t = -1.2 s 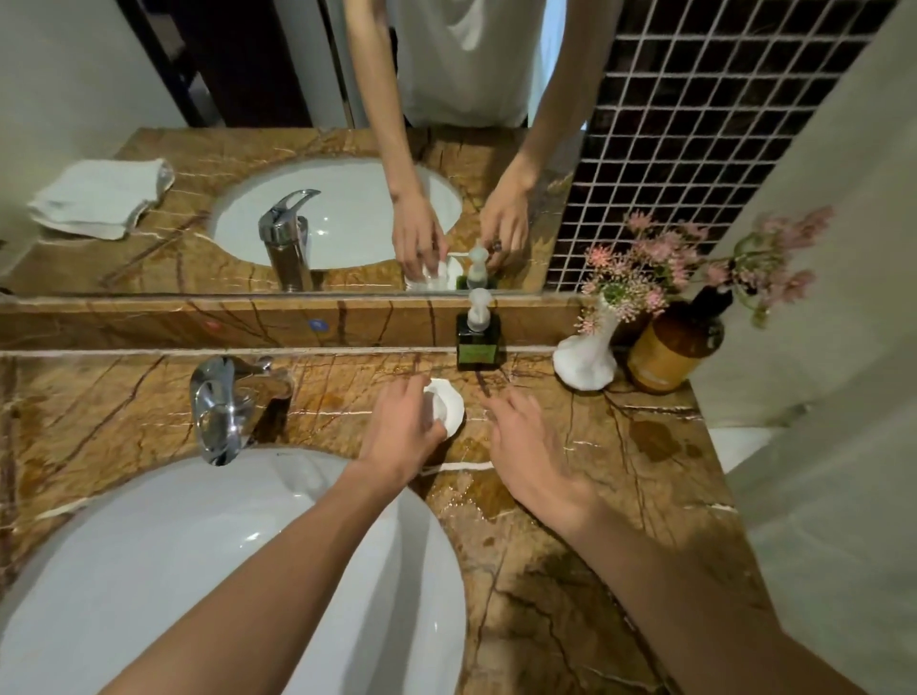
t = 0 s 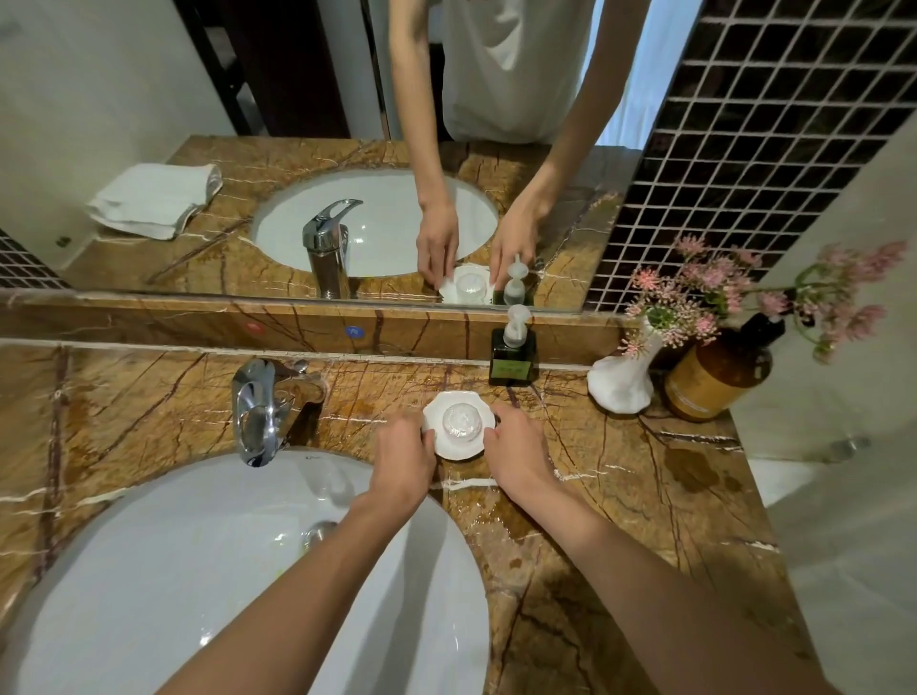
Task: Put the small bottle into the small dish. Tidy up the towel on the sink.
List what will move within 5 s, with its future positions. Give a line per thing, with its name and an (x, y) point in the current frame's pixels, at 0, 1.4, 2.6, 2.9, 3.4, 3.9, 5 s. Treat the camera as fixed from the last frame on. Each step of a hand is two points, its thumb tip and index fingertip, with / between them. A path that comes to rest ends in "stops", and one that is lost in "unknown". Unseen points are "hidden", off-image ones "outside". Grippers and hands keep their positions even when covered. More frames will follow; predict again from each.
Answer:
left hand: (424, 425)/(424, 433) (373, 483)/(364, 453) outside outside outside outside outside
right hand: (494, 426)/(487, 408) (381, 494)/(366, 456) outside outside outside outside outside

